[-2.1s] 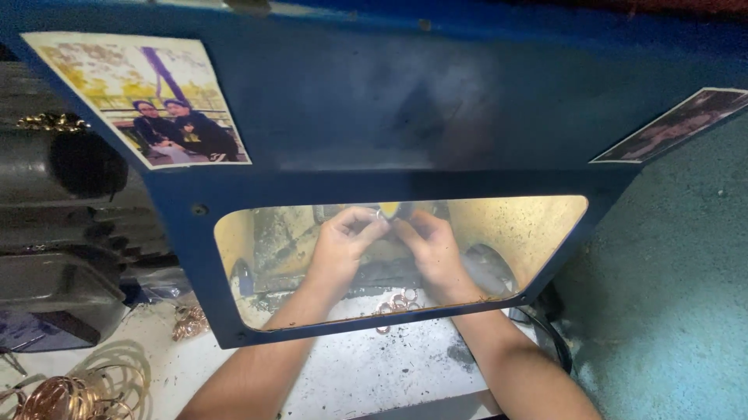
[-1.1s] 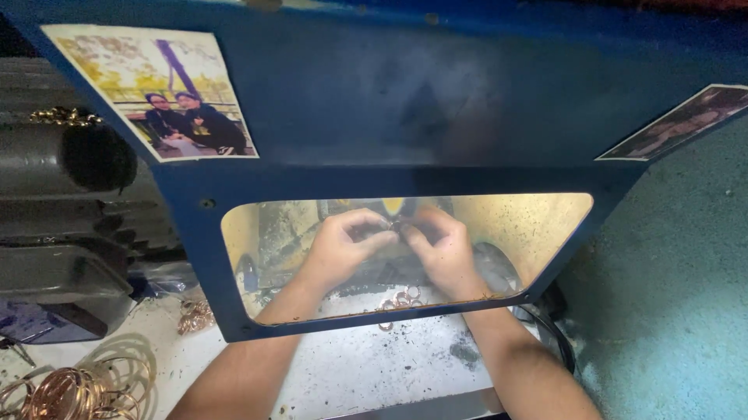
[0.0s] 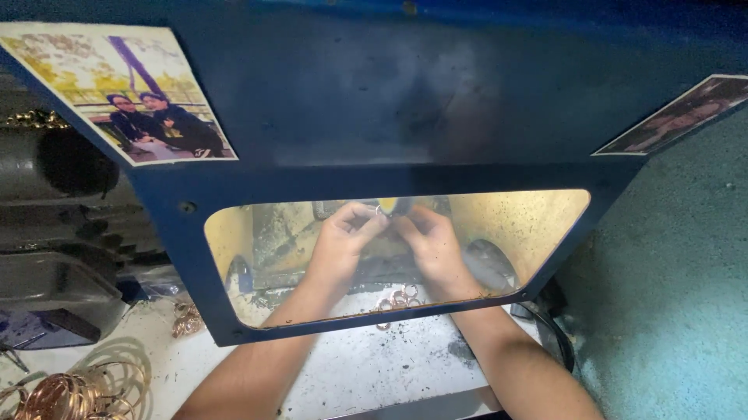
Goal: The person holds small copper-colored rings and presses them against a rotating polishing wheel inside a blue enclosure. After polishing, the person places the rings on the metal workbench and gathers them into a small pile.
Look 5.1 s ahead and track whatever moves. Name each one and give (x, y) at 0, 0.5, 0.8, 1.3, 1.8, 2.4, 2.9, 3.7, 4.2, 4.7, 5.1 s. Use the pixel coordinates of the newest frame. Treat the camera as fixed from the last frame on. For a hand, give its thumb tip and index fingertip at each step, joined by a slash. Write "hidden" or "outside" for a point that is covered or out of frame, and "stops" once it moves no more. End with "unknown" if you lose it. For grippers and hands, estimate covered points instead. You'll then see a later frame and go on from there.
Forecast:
small copper ring: (383, 212) (392, 220) (383, 213) (384, 213) (387, 231) (386, 215) (388, 223) stops
left hand: (389, 217)/(385, 217) (396, 224)/(396, 217) (386, 217)/(388, 212) (391, 217)/(395, 211) (399, 242)/(393, 239) (390, 220)/(393, 215) (392, 227)/(386, 214) (394, 237)/(387, 219) (387, 227)/(387, 215) (387, 218)/(388, 212) (392, 227)/(390, 219)
right hand: (390, 215)/(381, 220) (396, 220)/(394, 217) (384, 213)/(377, 219) (389, 212)/(383, 221) (391, 231)/(384, 232) (386, 215)/(383, 225) (388, 227)/(390, 228) (396, 229)/(404, 215) (388, 214)/(390, 219) (389, 216)/(385, 223) (393, 222)/(395, 216)

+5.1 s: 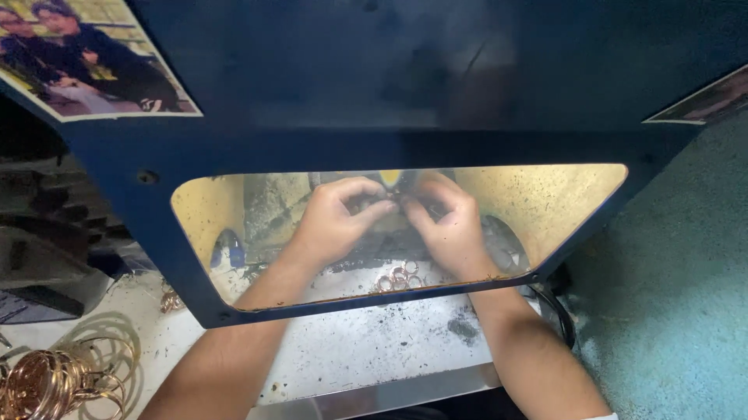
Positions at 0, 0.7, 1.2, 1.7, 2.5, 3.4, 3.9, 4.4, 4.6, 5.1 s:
small copper ring: (394, 196) (396, 194) (388, 188) (388, 185) (387, 187) (389, 197) (398, 218) (396, 214) (398, 214) (395, 208)
left hand: (397, 201)/(394, 193) (395, 200)/(392, 192) (393, 197)/(389, 187) (390, 191)/(389, 184) (388, 198)/(386, 190) (392, 198)/(392, 200) (395, 224)/(394, 213) (393, 221)/(393, 209) (397, 223)/(395, 214) (389, 207)/(383, 194)
right hand: (397, 195)/(400, 189) (404, 195)/(405, 193) (394, 189)/(391, 195) (390, 185)/(384, 187) (395, 188)/(388, 193) (396, 194)/(395, 199) (405, 222)/(406, 215) (402, 217)/(403, 210) stops

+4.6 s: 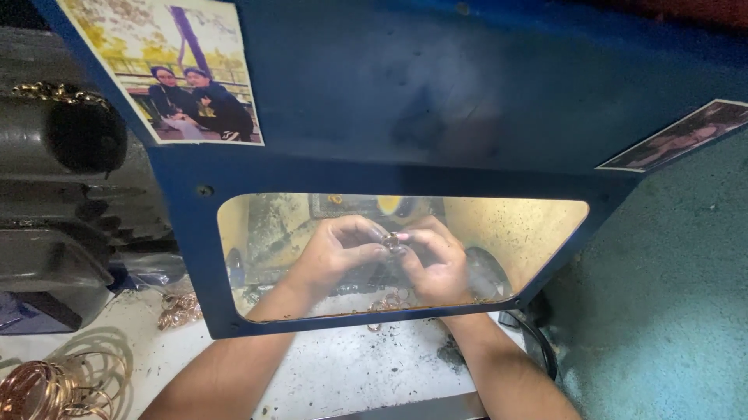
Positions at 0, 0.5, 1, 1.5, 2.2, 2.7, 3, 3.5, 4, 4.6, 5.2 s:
small copper ring: (393, 241) (390, 236) (395, 228) (395, 227) (393, 226) (397, 227) (394, 227) (392, 225) (396, 243) (394, 223) (390, 220)
left hand: (392, 250)/(390, 242) (385, 235)/(380, 223) (390, 232)/(393, 229) (389, 229)/(394, 228) (388, 226)/(392, 224) (390, 232)/(394, 228) (390, 229)/(393, 226) (388, 228)/(389, 225) (389, 244)/(391, 230) (394, 225)/(400, 231) (393, 221)/(397, 227)
right hand: (398, 244)/(395, 238) (395, 242)/(394, 236) (398, 225)/(395, 223) (399, 225)/(396, 224) (396, 227)/(396, 224) (398, 228)/(399, 227) (397, 226)/(397, 225) (395, 224)/(399, 224) (395, 246)/(396, 244) (397, 228)/(397, 226) (390, 224)/(391, 227)

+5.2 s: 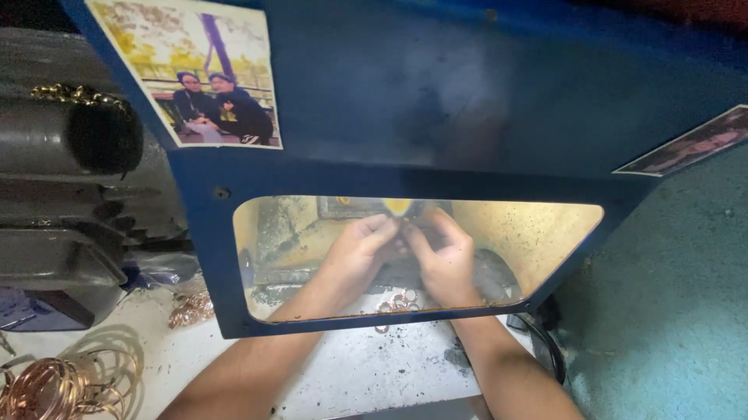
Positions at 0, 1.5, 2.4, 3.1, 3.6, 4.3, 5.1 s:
small copper ring: (400, 220) (397, 220) (401, 237) (396, 220) (402, 240) (398, 224) (397, 222)
right hand: (400, 225)/(401, 228) (400, 222)/(403, 224) (405, 243)/(406, 238) (397, 224)/(400, 225) (404, 244)/(406, 242) (402, 228)/(403, 228) (401, 226)/(402, 233)

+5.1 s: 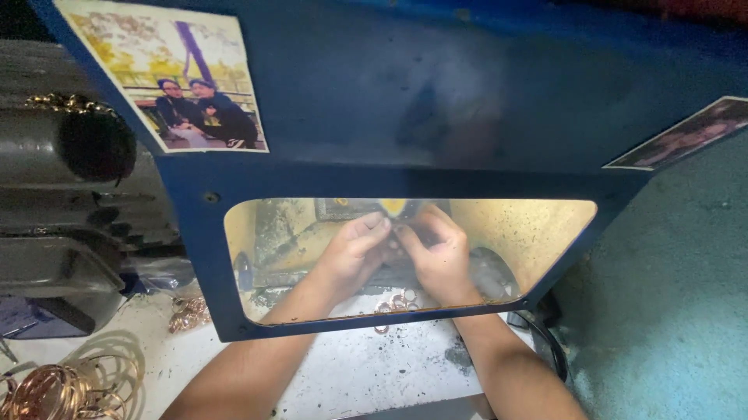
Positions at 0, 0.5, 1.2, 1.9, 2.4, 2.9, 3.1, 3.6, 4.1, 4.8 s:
small copper ring: (393, 220) (398, 231) (394, 218) (398, 226) (389, 215) (397, 221) (391, 215) (405, 243) (398, 274) (411, 320)
left hand: (395, 222)/(397, 229) (401, 226)/(404, 225) (398, 218)/(399, 227) (397, 233)/(399, 220) (385, 219)/(386, 208) (391, 230)/(392, 221) (385, 218)/(384, 210) (408, 257)/(400, 245) (373, 216)/(376, 226) (376, 215)/(383, 228)
right hand: (397, 224)/(398, 231) (396, 237)/(399, 233) (394, 216)/(398, 227) (405, 231)/(404, 224) (393, 219)/(393, 226) (401, 226)/(398, 226) (392, 219)/(388, 223) (409, 238)/(403, 234) (402, 270)/(401, 259) (409, 327)/(410, 314)

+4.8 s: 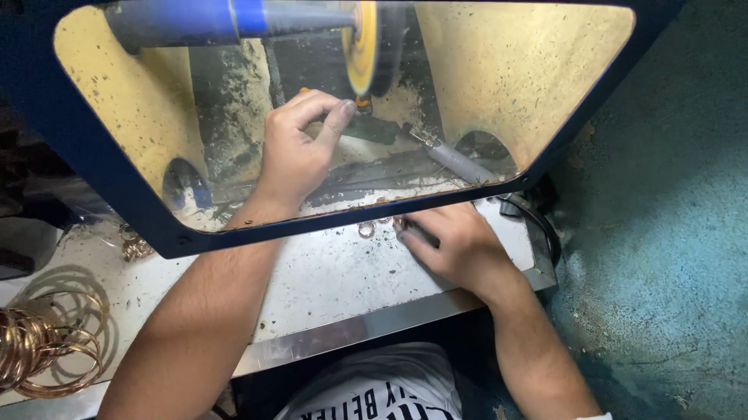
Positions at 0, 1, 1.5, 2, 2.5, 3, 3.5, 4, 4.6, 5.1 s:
small copper ring: (400, 224) (416, 230) (406, 227) hidden hidden hidden hidden hidden hidden hidden
small clear plastic bag of rings: hidden hidden hidden hidden hidden (68, 295) (72, 276) (296, 324) hidden hidden
left hand: (346, 101)/(357, 119) (355, 106)/(361, 123) (344, 235)/(348, 221) (370, 269)/(363, 249) (372, 308)/(362, 292) (243, 416)/(243, 394) (226, 407)/(228, 385) (338, 331)/(262, 238) (352, 308)/(343, 231) (369, 291)/(351, 211)
right hand: (399, 231)/(398, 218) (424, 240)/(422, 229) (418, 226)/(408, 215) (411, 234)/(389, 223) (430, 244)/(421, 231) (174, 330)/(136, 283) (80, 292)/(82, 278) (313, 341)/(310, 326) (435, 251)/(437, 238) (437, 244)/(442, 234)

